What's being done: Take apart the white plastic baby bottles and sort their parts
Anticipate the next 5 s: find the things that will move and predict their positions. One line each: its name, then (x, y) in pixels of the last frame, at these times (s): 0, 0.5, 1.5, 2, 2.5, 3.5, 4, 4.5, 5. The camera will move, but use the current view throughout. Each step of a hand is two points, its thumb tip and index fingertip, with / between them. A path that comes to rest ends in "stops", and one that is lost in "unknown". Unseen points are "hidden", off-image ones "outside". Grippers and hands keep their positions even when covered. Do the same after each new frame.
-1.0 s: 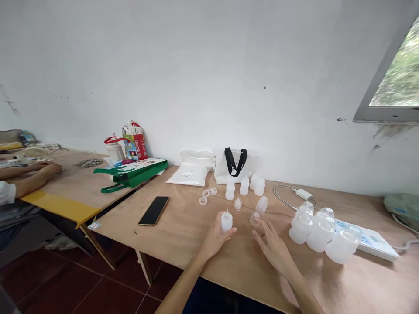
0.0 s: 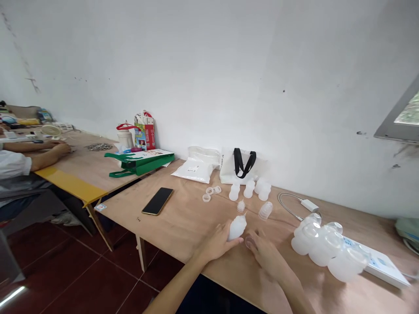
white baby bottle with teat: (237, 228) (241, 234) (245, 242) (250, 240) (284, 233) (286, 231) (288, 227) (293, 224) (293, 226)
clear bottle cap: (250, 238) (263, 237) (266, 241) (255, 235) (288, 224) (291, 222) (293, 220) (297, 217) (298, 217)
left hand: (243, 241)/(237, 230) (247, 246)/(244, 228) (255, 256)/(246, 241) (251, 253)/(253, 241) (251, 261)/(255, 246) (251, 261)/(254, 246) (251, 261)/(254, 246) (251, 261)/(255, 246) (244, 253)/(248, 240)
right hand: (251, 240)/(246, 241) (264, 236)/(258, 226) (260, 244)/(254, 237) (244, 241)/(252, 246) (281, 230)/(285, 225) (293, 231)/(293, 216) (287, 229)/(296, 213) (285, 227)/(298, 214) (260, 246)/(255, 236)

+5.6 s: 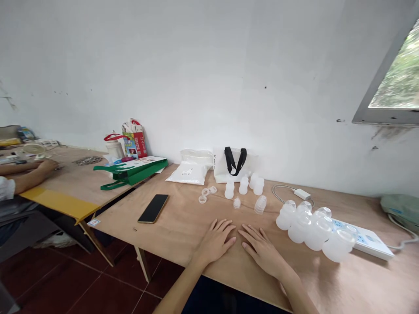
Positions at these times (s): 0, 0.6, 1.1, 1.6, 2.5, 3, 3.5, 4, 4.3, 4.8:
clear dome cap: (261, 201) (261, 201) (261, 201) (264, 199) (238, 223) (231, 224) (238, 224) (243, 228) hidden hidden
left hand: (236, 238)/(237, 228) (236, 239)/(237, 229) (236, 239)/(238, 229) (235, 239)/(237, 229) (231, 235)/(231, 214) (227, 232)/(232, 216) (238, 243)/(236, 220) (224, 232)/(230, 229) (234, 213)/(233, 201) (240, 206)/(239, 200)
right hand: (244, 244)/(238, 231) (244, 242)/(241, 230) (252, 224)/(253, 207) (259, 202)/(266, 195) (236, 228)/(236, 222) (233, 230)/(227, 220) (239, 225)/(234, 208) (239, 226)/(239, 229) (257, 226)/(251, 223) (253, 224)/(248, 226)

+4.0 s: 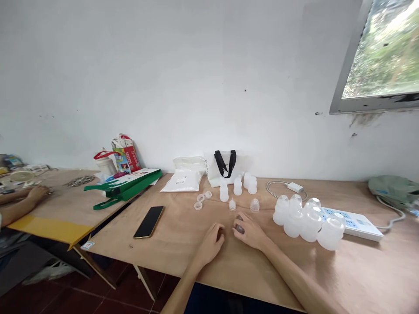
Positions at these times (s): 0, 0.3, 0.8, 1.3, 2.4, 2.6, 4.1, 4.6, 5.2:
clear dome cap: (240, 229) hidden hidden hidden hidden hidden hidden hidden (256, 231)
clear silicone teat: hidden (232, 203) (234, 205) (232, 204) (229, 217) (229, 217) (227, 225) stops
white bottle body: (224, 193) (224, 193) (224, 193) (224, 193) (224, 193) (224, 193) (226, 190) (238, 193) (244, 211)
left hand: (221, 237)/(227, 232) (230, 215)/(227, 204) (236, 208)/(234, 201) (235, 207)/(234, 200) (234, 221)/(233, 214) (233, 218)/(234, 213) (228, 194)/(229, 184) (239, 193)/(239, 182) (241, 191)/(242, 188)
right hand: (235, 228)/(236, 231) (253, 225)/(247, 223) (249, 224)/(244, 227) (248, 223)/(244, 226) (249, 222)/(244, 225) (249, 222)/(245, 225) (251, 223)/(245, 226) (253, 218)/(248, 218) (258, 208)/(254, 208)

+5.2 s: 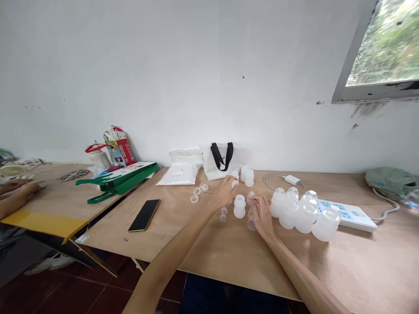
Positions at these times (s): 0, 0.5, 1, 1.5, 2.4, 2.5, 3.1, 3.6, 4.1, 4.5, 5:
white bottle body: (234, 179) (235, 180) (226, 193) (238, 219) stops
white screw ring: (194, 199) (194, 199) (194, 199) (194, 199) (199, 201) (200, 204) hidden hidden hidden hidden (199, 224)
white screw ring: (196, 191) (196, 191) (196, 191) (196, 191) (201, 197) (203, 200) (212, 213) (205, 218) (202, 216) stops
left hand: (237, 185)/(238, 181) (236, 182)/(235, 179) (230, 187)/(230, 190) (244, 222)/(243, 215) (203, 198)/(201, 199) (205, 202)/(202, 203) (218, 225)/(222, 217) (214, 228)/(210, 209) (211, 226)/(206, 206) (209, 225)/(207, 210) (200, 234)/(200, 217)
right hand: (254, 202)/(250, 202) (253, 202)/(248, 201) (254, 201)/(250, 200) (253, 202)/(249, 200) (251, 203)/(247, 202) (250, 203)/(246, 203) (250, 203)/(246, 200) (244, 235)/(238, 236) (239, 242)/(235, 247) stops

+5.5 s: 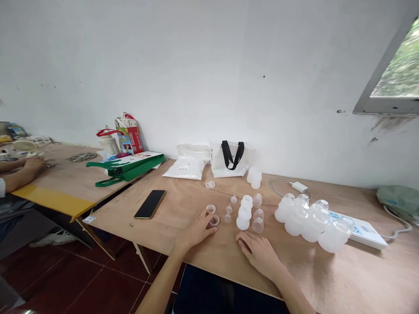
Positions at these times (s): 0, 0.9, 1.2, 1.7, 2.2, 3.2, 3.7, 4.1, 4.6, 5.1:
clear silicone teat: (228, 218) (227, 225) (236, 240) (242, 236) (241, 239) (240, 239) (240, 241) (239, 244) (234, 232) (232, 231)
white screw ring: (214, 220) (221, 227) (222, 227) (224, 228) (220, 231) (238, 238) (239, 242) (237, 244) (233, 232) (232, 231)
left hand: (217, 229)/(217, 224) (227, 230)/(234, 223) (239, 247)/(244, 242) (231, 222)/(233, 219) (226, 241)/(228, 219) (242, 251)/(245, 234) (244, 253)/(247, 241) (245, 256)/(244, 255) (234, 242)/(231, 231) (233, 227)/(233, 233)
right hand: (242, 240)/(239, 246) (242, 241)/(237, 242) (240, 244)/(232, 235) (246, 237)/(238, 237) (243, 238)/(239, 240) (242, 239)/(243, 239) (239, 241)/(239, 239) (234, 243)/(242, 244) (230, 231)/(235, 231) (233, 228)/(231, 232)

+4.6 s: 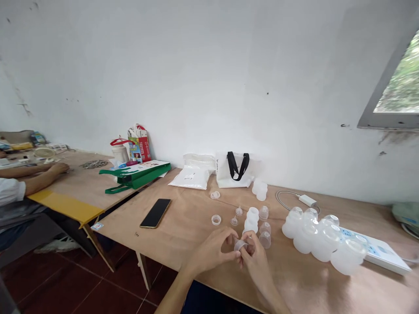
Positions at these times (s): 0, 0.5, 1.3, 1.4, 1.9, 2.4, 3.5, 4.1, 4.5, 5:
clear silicone teat: (240, 245) (239, 244) (243, 252) (242, 249) (243, 242) (242, 243) (240, 244) (241, 241) (234, 236) (235, 239)
white screw ring: (240, 245) (239, 244) (242, 252) (242, 249) (243, 242) (242, 243) (240, 244) (240, 241) (234, 236) (235, 239)
left hand: (241, 255)/(238, 244) (240, 240)/(240, 247) (235, 255)/(239, 252) (237, 251)/(237, 250) (241, 243)/(245, 244) (237, 248)/(241, 243) (245, 251)/(248, 242) (241, 240)/(248, 237) (233, 245)/(236, 220) (237, 248)/(238, 237)
right hand: (237, 244)/(242, 244) (240, 241)/(238, 245) (240, 253)/(244, 252) (239, 247)/(243, 249) (241, 242)/(242, 243) (240, 244)/(241, 244) (242, 242)/(247, 245) (241, 244)/(245, 248) (236, 255)/(236, 261) (271, 235)/(268, 227)

